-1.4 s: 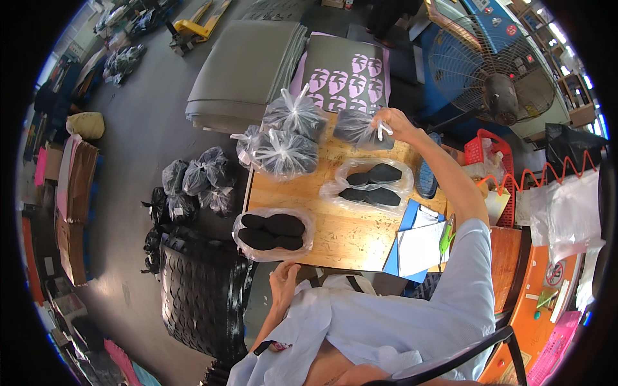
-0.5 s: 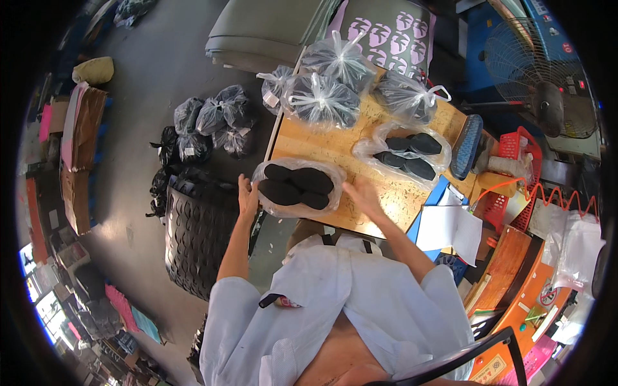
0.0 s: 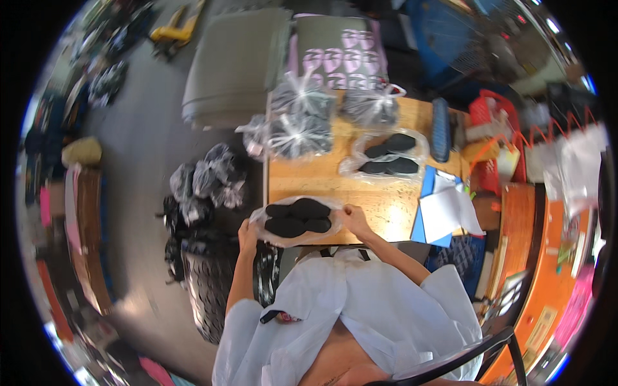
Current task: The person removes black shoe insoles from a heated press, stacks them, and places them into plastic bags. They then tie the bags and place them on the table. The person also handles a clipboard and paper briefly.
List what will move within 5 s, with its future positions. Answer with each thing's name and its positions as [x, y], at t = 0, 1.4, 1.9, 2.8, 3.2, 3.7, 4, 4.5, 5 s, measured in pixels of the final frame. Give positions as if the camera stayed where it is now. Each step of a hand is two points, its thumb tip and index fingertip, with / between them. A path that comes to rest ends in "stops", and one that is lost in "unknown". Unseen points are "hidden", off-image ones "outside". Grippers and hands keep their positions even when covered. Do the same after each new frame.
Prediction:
clear bag of stacked black insoles: [297, 219] [296, 224] [304, 215] [306, 209] [307, 201] [306, 201] [307, 206] [302, 205] [307, 204]
left hand: [254, 222]/[258, 222] [263, 232]/[267, 237] [284, 217]/[293, 215] [301, 214]/[304, 206] [291, 234]/[289, 235] [286, 229]/[289, 238] [295, 219]/[303, 212] [305, 211]/[308, 208] [289, 219]/[295, 215]
right hand: [336, 212]/[337, 217] [306, 219]/[300, 230] [317, 222]/[307, 217] [312, 213]/[307, 208] [326, 164]/[325, 167] [328, 165]/[328, 169] [323, 199]/[325, 200] [315, 213]/[313, 212] [333, 181]/[331, 183]

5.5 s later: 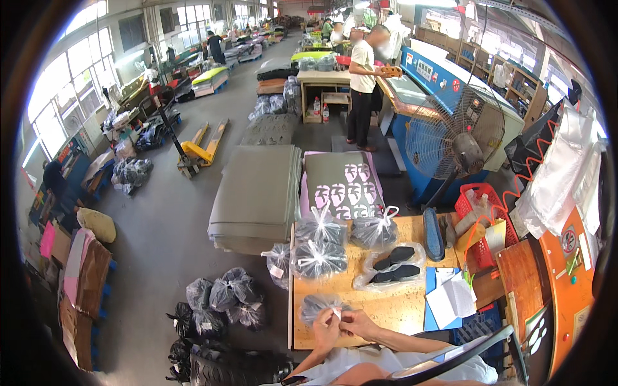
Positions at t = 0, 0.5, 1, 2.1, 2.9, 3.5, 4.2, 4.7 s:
clear bag of stacked black insoles: [324, 312] [327, 311] [327, 303] [330, 311] [314, 290] [321, 286] stops
left hand: [333, 315]/[335, 310] [314, 337]/[320, 340] [336, 322]/[339, 313] [313, 339]/[309, 333] [307, 308]/[312, 311] [369, 274]/[355, 279] [386, 310]/[382, 303] [432, 299]/[429, 293]
right hand: [338, 324]/[336, 326] [341, 290]/[340, 288] [346, 321]/[341, 320] [355, 312]/[358, 304] [394, 290]/[390, 296] [404, 259]/[403, 269] [451, 297]/[457, 295] [461, 295]/[468, 292]

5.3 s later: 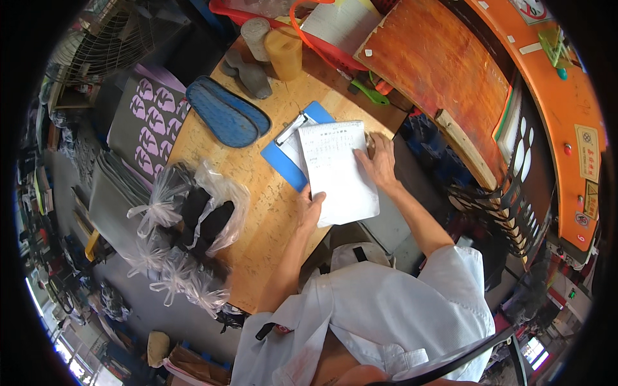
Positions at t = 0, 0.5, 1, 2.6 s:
white paper pad: [340, 172] [328, 200] [377, 187] [356, 140]
blue clipboard with forms: [308, 154] [308, 154] [313, 162] [301, 183]
left hand: [323, 194]/[320, 181] [306, 225]/[305, 214] [301, 186]/[289, 182] [288, 202]/[279, 187]
right hand: [357, 152]/[371, 134] [348, 188]/[341, 173] [391, 186]/[387, 178] [357, 136]/[355, 124]

